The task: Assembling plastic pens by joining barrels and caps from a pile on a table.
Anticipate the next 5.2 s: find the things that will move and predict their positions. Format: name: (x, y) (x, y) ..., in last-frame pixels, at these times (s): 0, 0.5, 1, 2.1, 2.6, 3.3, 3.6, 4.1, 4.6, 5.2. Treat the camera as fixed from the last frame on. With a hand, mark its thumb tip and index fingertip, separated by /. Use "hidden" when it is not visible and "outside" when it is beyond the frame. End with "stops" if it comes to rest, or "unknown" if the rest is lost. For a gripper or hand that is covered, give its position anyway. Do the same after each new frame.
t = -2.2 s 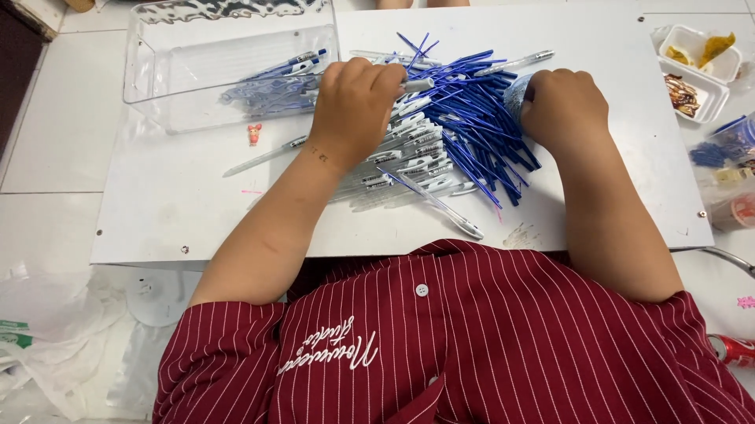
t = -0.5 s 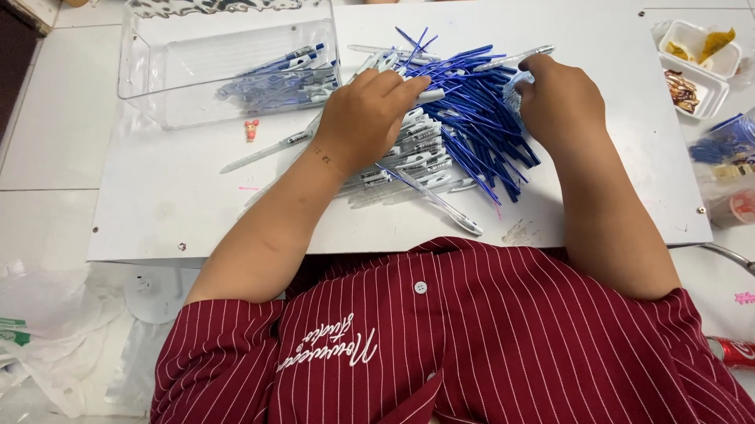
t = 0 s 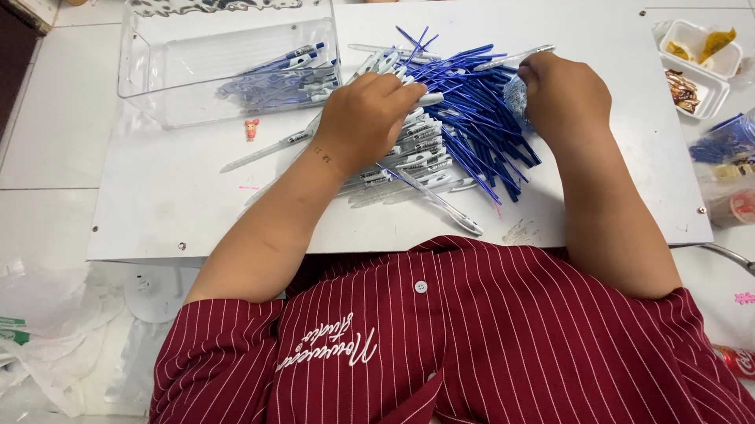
clear pen barrel with white clip: (425, 100) (425, 96) (428, 94) (438, 107) (437, 106) (422, 78) (424, 78) (418, 69) (424, 73) (428, 74)
thin blue ink refill: hidden hidden hidden hidden hidden hidden (464, 97) (501, 62) (509, 58) hidden
left hand: (404, 101)/(420, 89) (409, 98)/(424, 68) (410, 98)/(427, 81) (422, 109)/(437, 96) (424, 111)/(434, 94) (407, 89)/(417, 69) (406, 90)/(418, 72) (403, 84)/(414, 58) (405, 88)/(420, 63) (407, 93)/(421, 67)
right hand: (530, 68)/(530, 71) (518, 86)/(530, 71) (507, 66)/(507, 66) (454, 103)/(455, 96) (451, 105)/(448, 91) (475, 101)/(478, 79) (460, 118)/(461, 95) (552, 36)/(554, 31) (570, 35)/(571, 30) (485, 103)/(480, 98)

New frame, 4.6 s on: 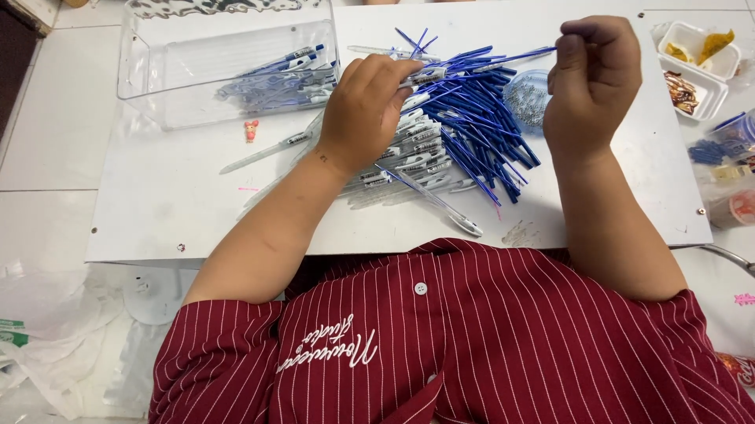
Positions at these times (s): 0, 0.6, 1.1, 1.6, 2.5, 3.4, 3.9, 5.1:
clear pen barrel with white clip: (425, 74) (429, 75) (430, 82) (425, 74) (439, 104) (295, 39) hidden hidden
left hand: (406, 89)/(420, 64) (408, 94)/(422, 68) (408, 96)/(424, 71) (407, 90)/(419, 64) (417, 110)/(436, 94) (309, 24)/(295, 31) (361, 51)/(347, 35) (401, 92)/(393, 90)
right hand: (570, 36)/(571, 31) (486, 104)/(480, 99) (483, 114)/(482, 108) (498, 86)/(498, 77) (468, 105)/(468, 100) (533, 35)/(533, 55) (558, 30)/(560, 42) (543, 86)/(545, 85)

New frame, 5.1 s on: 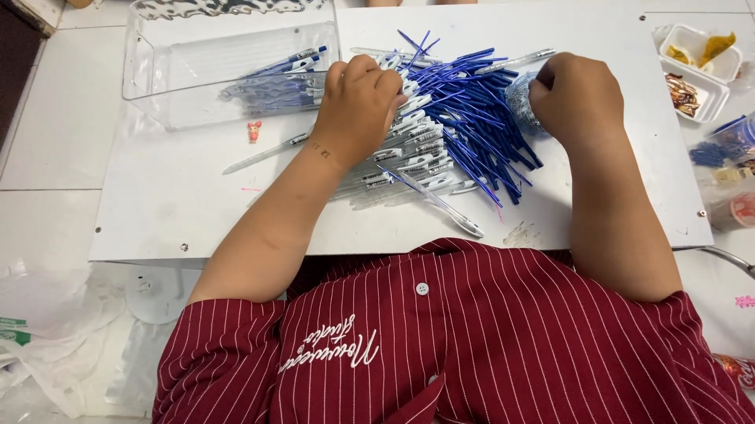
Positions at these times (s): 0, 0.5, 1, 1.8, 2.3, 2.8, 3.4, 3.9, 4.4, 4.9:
clear pen barrel with white clip: (406, 90) (444, 116) (443, 116) (429, 97) (412, 86) (419, 81) (418, 75) (425, 77) (427, 81) (441, 102)
thin blue ink refill: hidden hidden hidden hidden hidden hidden hidden (475, 101) (461, 81) hidden
left hand: (401, 93)/(394, 90) (425, 116)/(453, 100) (432, 123)/(446, 101) (423, 106)/(431, 86) (405, 87)/(420, 47) (408, 92)/(424, 63) (401, 93)/(421, 58) (409, 95)/(428, 63) (402, 94)/(429, 67) (421, 113)/(442, 89)
right hand: (544, 87)/(545, 86) (464, 120)/(464, 110) (459, 120)/(459, 110) (455, 108)/(455, 79) (460, 115)/(462, 106) (462, 124)/(468, 115) (477, 132)/(477, 126) (486, 112)/(485, 108) (493, 82)/(485, 81) (459, 109)/(461, 70)

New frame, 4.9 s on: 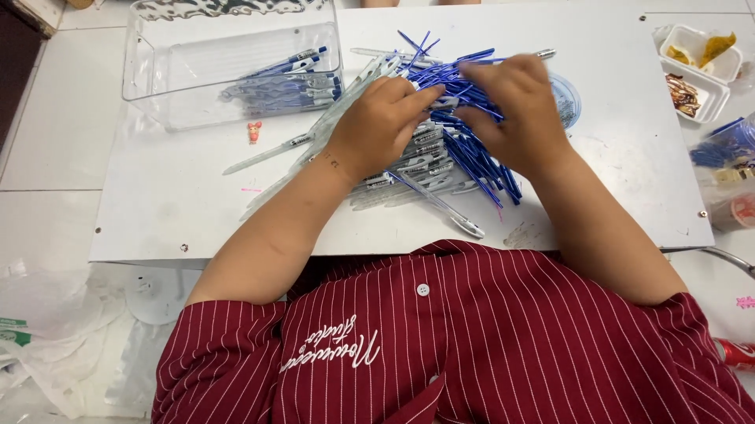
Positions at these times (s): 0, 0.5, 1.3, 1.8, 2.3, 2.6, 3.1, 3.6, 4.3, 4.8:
clear pen barrel with white clip: (441, 102) (418, 64) (429, 79) (428, 74) (435, 95) (442, 105) (446, 113) (448, 116) (448, 92) (451, 100)
blue plastic pen plunger: hidden hidden (473, 101) (475, 68) (470, 90) (464, 105) hidden hidden hidden hidden
left hand: (421, 113)/(442, 89) (409, 83)/(416, 54) (414, 94)/(427, 66) (413, 92)/(425, 63) (416, 109)/(431, 83) (421, 113)/(437, 93) (433, 117)/(441, 104) (432, 120)/(441, 108) (427, 103)/(426, 94) (434, 108)/(422, 108)
right hand: (459, 109)/(461, 70) (494, 76)/(500, 58) (477, 108)/(472, 100) (504, 70)/(502, 63) (489, 88)/(486, 84) (472, 100)/(474, 109) (473, 90)/(476, 141) (479, 93)/(478, 124) (490, 79)/(484, 89) (494, 79)/(492, 99)

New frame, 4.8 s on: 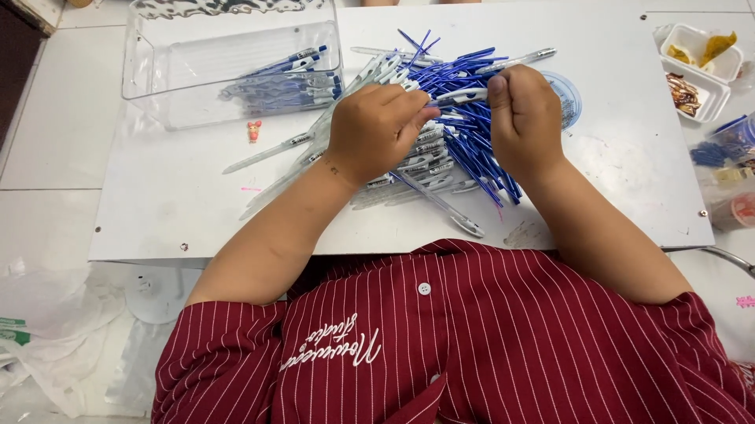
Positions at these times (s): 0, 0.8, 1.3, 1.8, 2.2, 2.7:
clear pen barrel with white clip: (451, 99) (449, 103) (447, 97) (394, 37) (314, 32) (310, 60)
left hand: (434, 108)/(422, 107) (431, 110)/(427, 103) (424, 105)/(422, 101) (374, 51)/(383, 23) (298, 43)/(302, 31) (290, 17)/(283, 76)
right hand: (494, 78)/(492, 98) (493, 70)/(489, 111) (497, 65)/(484, 111) (537, 52)/(534, 36) (541, 55)/(540, 47) (519, 69)/(532, 74)

